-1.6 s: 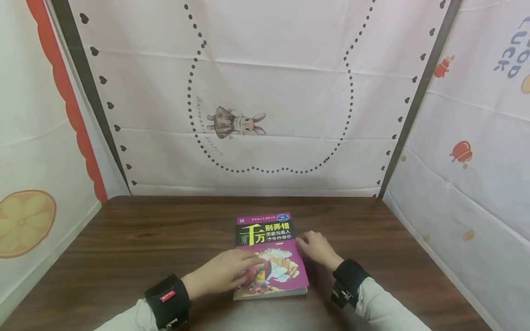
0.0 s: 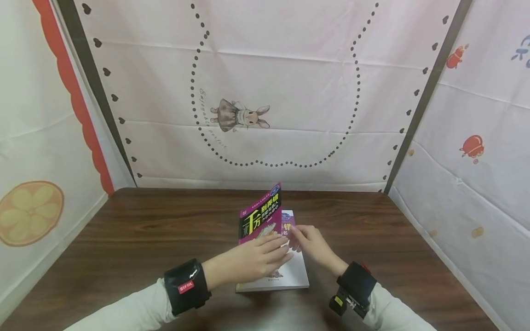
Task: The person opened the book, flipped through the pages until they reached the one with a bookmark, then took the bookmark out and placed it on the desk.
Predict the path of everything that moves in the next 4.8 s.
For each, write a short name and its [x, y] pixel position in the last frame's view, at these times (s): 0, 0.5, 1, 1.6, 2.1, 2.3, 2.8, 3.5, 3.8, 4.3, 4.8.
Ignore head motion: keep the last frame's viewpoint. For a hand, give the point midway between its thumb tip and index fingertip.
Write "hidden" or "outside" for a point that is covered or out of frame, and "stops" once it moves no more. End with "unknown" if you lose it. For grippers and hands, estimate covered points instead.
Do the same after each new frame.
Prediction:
purple paperback book: [270, 243] [267, 245] [243, 248] stops
left hand: [274, 263] [242, 257] [211, 258] [200, 268] [207, 270] [208, 272] [213, 276] [235, 274] [231, 272] [224, 270] [204, 252]
right hand: [277, 233] [278, 271] [285, 277] [287, 275] [291, 274] [291, 272] [285, 253] [266, 241] [269, 237] [276, 250] [283, 261]

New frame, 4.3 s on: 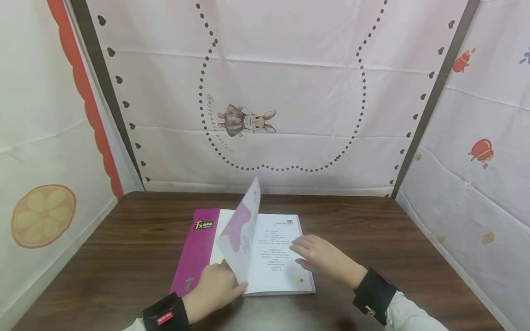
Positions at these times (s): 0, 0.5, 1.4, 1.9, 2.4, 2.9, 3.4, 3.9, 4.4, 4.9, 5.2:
left hand: [231, 274] [211, 255] [187, 255] [195, 265] [211, 276] [231, 282] [230, 278] [234, 291] [240, 288] [236, 280] [232, 277]
right hand: [283, 254] [289, 265] [292, 282] [293, 283] [293, 282] [293, 278] [298, 275] [295, 263] [293, 257] [291, 248] [294, 259]

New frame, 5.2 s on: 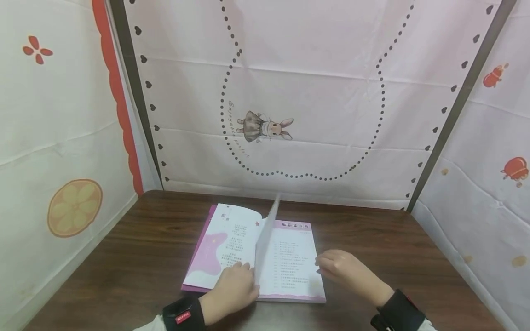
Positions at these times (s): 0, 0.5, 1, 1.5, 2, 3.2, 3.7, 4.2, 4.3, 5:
left hand: [244, 280] [226, 258] [206, 251] [213, 245] [245, 279] [247, 274] [254, 284] [253, 282] [253, 282] [248, 277]
right hand: [306, 266] [306, 284] [304, 291] [304, 290] [304, 291] [309, 287] [305, 268] [299, 263] [297, 261] [298, 272]

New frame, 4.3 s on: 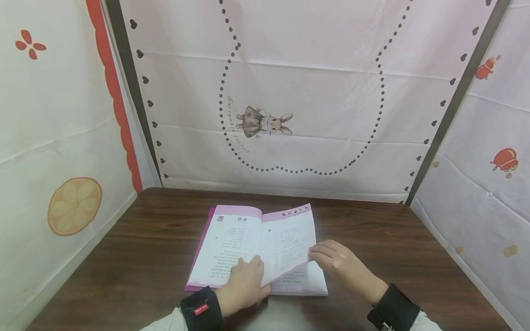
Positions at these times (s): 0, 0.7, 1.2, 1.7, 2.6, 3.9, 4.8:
left hand: [255, 277] [250, 272] [241, 257] [221, 254] [244, 286] [251, 289] [248, 281]
right hand: [300, 256] [300, 266] [302, 283] [304, 286] [304, 285] [307, 265] [305, 243]

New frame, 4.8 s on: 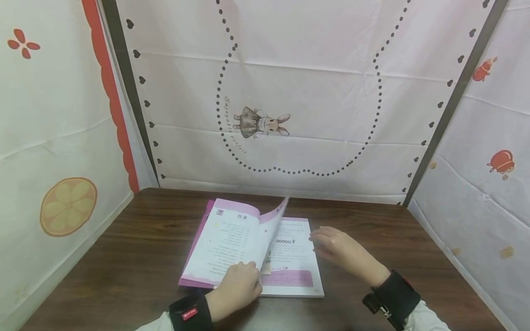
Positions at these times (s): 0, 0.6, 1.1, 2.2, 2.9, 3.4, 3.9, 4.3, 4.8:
cream illustrated paper bookmark: [267, 262] [267, 262] [267, 262] [267, 262] [267, 262] [267, 262] [261, 250] stops
left hand: [244, 282] [234, 268] [219, 253] [236, 269] [227, 263] stops
right hand: [301, 245] [297, 273] [298, 285] [298, 285] [290, 255] [280, 241] [265, 240] [258, 241] [257, 244]

